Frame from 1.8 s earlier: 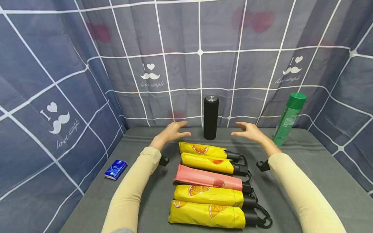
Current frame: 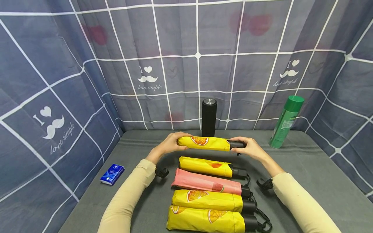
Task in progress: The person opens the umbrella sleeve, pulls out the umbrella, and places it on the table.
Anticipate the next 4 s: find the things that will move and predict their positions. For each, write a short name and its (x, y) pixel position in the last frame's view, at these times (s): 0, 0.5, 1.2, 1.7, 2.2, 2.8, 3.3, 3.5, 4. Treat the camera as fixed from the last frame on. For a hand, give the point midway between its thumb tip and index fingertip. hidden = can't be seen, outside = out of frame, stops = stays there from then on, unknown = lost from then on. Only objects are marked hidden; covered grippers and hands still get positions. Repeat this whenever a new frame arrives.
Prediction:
yellow orange-print umbrella sleeve: (203, 143) (205, 139) (202, 138) (197, 140) (187, 141) (178, 145) (170, 147) (168, 148) (167, 148)
black and yellow folding umbrella: (237, 145) (242, 139) (243, 139) (242, 140) (239, 142) (240, 145) (245, 149) (246, 150) (245, 153)
left hand: (188, 143) (187, 140) (183, 140) (178, 140) (168, 141) (160, 142) (154, 145) stops
right hand: (231, 146) (235, 140) (240, 139) (245, 141) (254, 143) (261, 147) (265, 151) (265, 152) (264, 157)

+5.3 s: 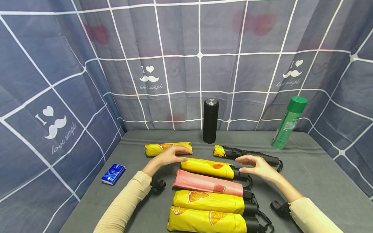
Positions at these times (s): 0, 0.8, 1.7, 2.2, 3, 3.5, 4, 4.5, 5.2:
yellow fruit-print umbrella sleeve: (207, 168) (208, 168) (207, 153) (203, 150) (193, 150) (182, 153) (173, 155) (170, 159) (169, 158)
black and yellow folding umbrella: (240, 173) (241, 172) (245, 155) (246, 152) (245, 153) (243, 155) (243, 158) (248, 162) (248, 164)
left hand: (188, 158) (193, 167) (192, 153) (186, 150) (174, 149) (164, 151) (156, 154) (154, 156) (153, 156)
right hand: (239, 166) (234, 174) (239, 157) (242, 152) (252, 153) (260, 158) (266, 161) (268, 166) (269, 168)

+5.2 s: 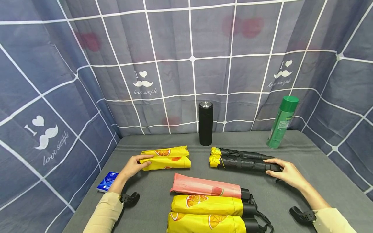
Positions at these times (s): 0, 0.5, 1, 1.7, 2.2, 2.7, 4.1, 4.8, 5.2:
pink watermelon-print umbrella sleeve: (206, 186) (206, 186) (206, 186) (206, 186) (207, 187) hidden (206, 169) (199, 165) (189, 166)
black and pink folding umbrella: (245, 194) (245, 194) (245, 194) (245, 194) (248, 193) (248, 193) (250, 170) stops
left hand: (149, 161) (149, 162) (150, 156) (178, 177) (181, 184) unknown
right hand: (266, 168) (265, 170) (269, 161) (245, 184) (241, 194) (240, 196) (242, 170) (251, 165) (263, 167)

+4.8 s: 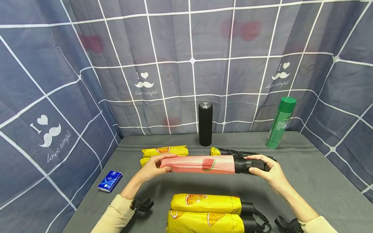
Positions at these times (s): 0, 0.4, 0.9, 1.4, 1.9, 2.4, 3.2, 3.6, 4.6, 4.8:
pink watermelon-print umbrella sleeve: (198, 164) (188, 165) (178, 168) (169, 171) (166, 173) stops
black and pink folding umbrella: (249, 165) (249, 167) (249, 170) (245, 173) stops
left hand: (171, 164) (163, 165) (153, 169) (146, 171) (144, 173) (145, 175) (168, 180) (181, 196) (183, 204) (184, 204)
right hand: (249, 164) (260, 166) (272, 172) (274, 175) (272, 177) (270, 182) (271, 182) (255, 191) (240, 210) (240, 210)

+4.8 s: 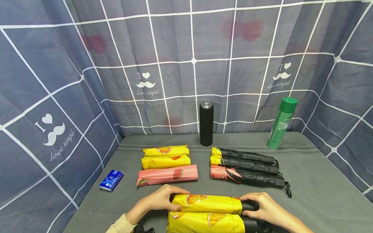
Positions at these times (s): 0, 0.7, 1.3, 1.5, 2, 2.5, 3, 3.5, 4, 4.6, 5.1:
yellow orange-print umbrella sleeve: (207, 204) (205, 182) (204, 183) (203, 184) (193, 183) (182, 183) (173, 183) (171, 186) (170, 187) (168, 189) (166, 188)
black and yellow folding umbrella: (249, 206) (248, 185) (250, 188) (252, 186) (251, 184) (251, 186) (249, 185) (252, 186) (250, 186) stops
left hand: (185, 203) (180, 181) (177, 181) (175, 181) (166, 180) (156, 180) (150, 182) (149, 183) (148, 186) (147, 187) (164, 194)
right hand: (241, 209) (239, 187) (239, 188) (242, 185) (252, 185) (266, 187) (274, 187) (277, 187) (273, 191) (274, 192) (261, 198)

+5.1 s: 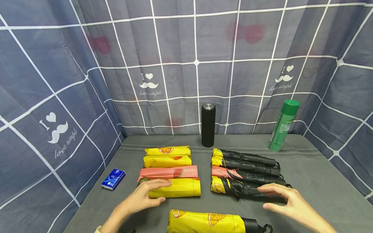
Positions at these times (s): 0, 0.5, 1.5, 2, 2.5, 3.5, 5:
yellow orange-print umbrella sleeve: (206, 223) (206, 223) (206, 219) (205, 193) (206, 190) (202, 193) (178, 188)
black and yellow folding umbrella: (251, 225) (251, 225) (253, 222) (254, 193) (257, 191) (268, 195) (260, 195)
left hand: (166, 194) (180, 219) (183, 219) (176, 195) (175, 192) (166, 192) (144, 192)
right hand: (263, 200) (247, 223) (243, 224) (244, 195) (246, 193) (271, 196) (285, 199)

